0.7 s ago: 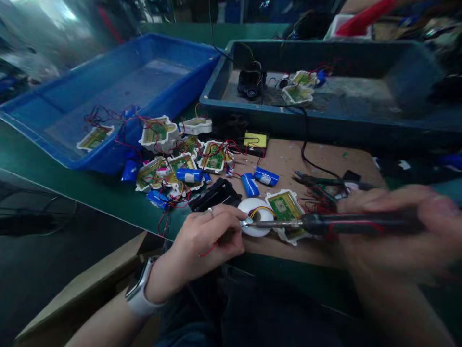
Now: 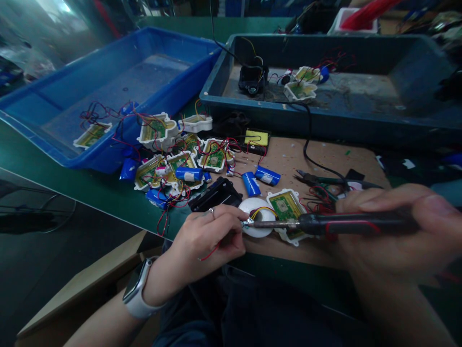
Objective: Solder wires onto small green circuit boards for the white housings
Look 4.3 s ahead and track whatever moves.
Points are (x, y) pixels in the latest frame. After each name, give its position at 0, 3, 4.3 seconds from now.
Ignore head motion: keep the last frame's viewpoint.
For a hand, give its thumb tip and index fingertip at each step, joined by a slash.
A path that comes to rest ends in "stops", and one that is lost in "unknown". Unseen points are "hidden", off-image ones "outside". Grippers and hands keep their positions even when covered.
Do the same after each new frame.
black and red soldering iron: (338, 224) (355, 193) (273, 216)
left hand: (232, 233)/(237, 237) (231, 231)/(239, 236) (235, 246)/(244, 239)
right hand: (419, 201)/(371, 213) (357, 211)/(362, 176) (263, 233)/(259, 216)

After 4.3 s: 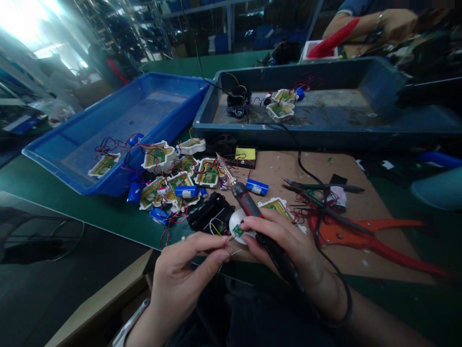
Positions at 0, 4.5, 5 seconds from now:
black and red soldering iron: (258, 224) (306, 226) (311, 226)
left hand: (226, 253)/(231, 245) (227, 243)/(230, 249) (227, 244)/(230, 251)
right hand: (252, 241)/(244, 224) (392, 197)/(349, 220) (387, 198)/(359, 219)

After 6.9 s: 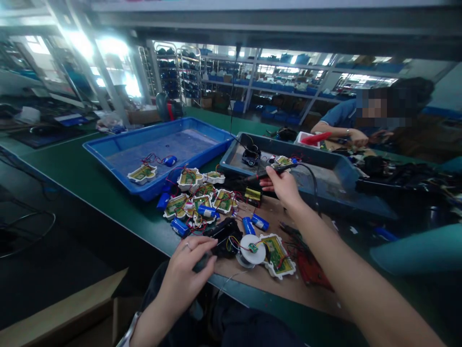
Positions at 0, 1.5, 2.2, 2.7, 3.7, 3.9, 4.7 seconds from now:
white housing with circuit board: (277, 255) (277, 255) (277, 259) (275, 250) (266, 232) (260, 224) (251, 212)
black plastic housing with wires: (222, 237) (223, 229) (223, 229) (229, 236) (235, 229) (236, 226) (233, 222)
left hand: (211, 254)/(219, 244) (247, 250)/(251, 253) (246, 250)/(252, 253) (226, 249)/(234, 232) (239, 224)/(245, 223) (241, 224)/(242, 213) (254, 180)/(252, 191)
right hand: (267, 166)/(263, 173) (261, 255)/(254, 248) (258, 268)/(249, 251) (257, 263)/(248, 231) (255, 204)/(259, 211) (250, 195)/(255, 203) (270, 172)/(261, 169)

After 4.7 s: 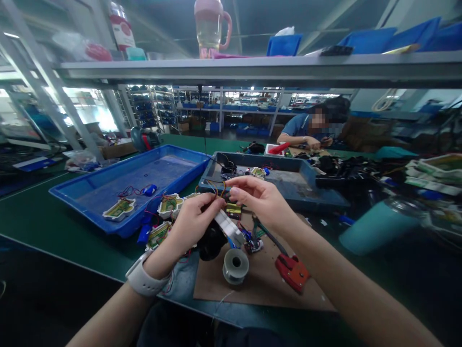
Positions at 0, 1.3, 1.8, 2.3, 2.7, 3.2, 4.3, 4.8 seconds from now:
white housing with circuit board: (229, 227) (161, 140) (166, 171) stops
black plastic housing with wires: (212, 241) (152, 149) (157, 173) stops
white housing with circuit board: (207, 221) (207, 221) (207, 221) (207, 221) (207, 221) (207, 221) (207, 221) (206, 210)
left hand: (222, 199)/(224, 208) (153, 120)/(149, 121) (171, 147)/(169, 146) (189, 230)/(192, 226) (205, 225)/(201, 220) (197, 212)/(201, 210) (165, 220)/(174, 213) (201, 233)/(207, 233)
right hand: (231, 191)/(227, 188) (269, 237)/(264, 223) (270, 243)/(264, 231) (251, 269)/(245, 237) (241, 238)/(233, 234) (241, 235)/(233, 232) (208, 216)/(209, 210) (205, 195)/(208, 193)

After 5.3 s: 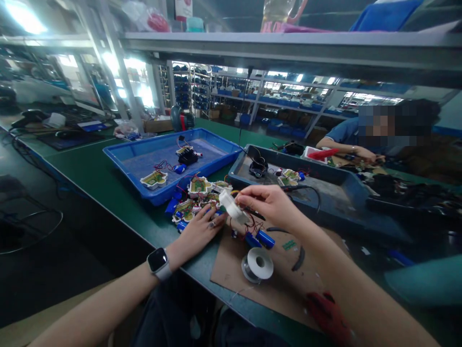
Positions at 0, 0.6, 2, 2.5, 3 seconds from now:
white housing with circuit board: (231, 205) (215, 252) (226, 243) (224, 246) (224, 246)
left hand: (218, 229)/(226, 224) (216, 269)/(219, 254) (226, 255)/(232, 252) (207, 278)/(212, 274) (210, 332)/(214, 342)
right hand: (237, 198)/(234, 202) (224, 260)/(220, 263) (250, 254)/(245, 249) (239, 257)/(236, 257) (249, 263)/(247, 260)

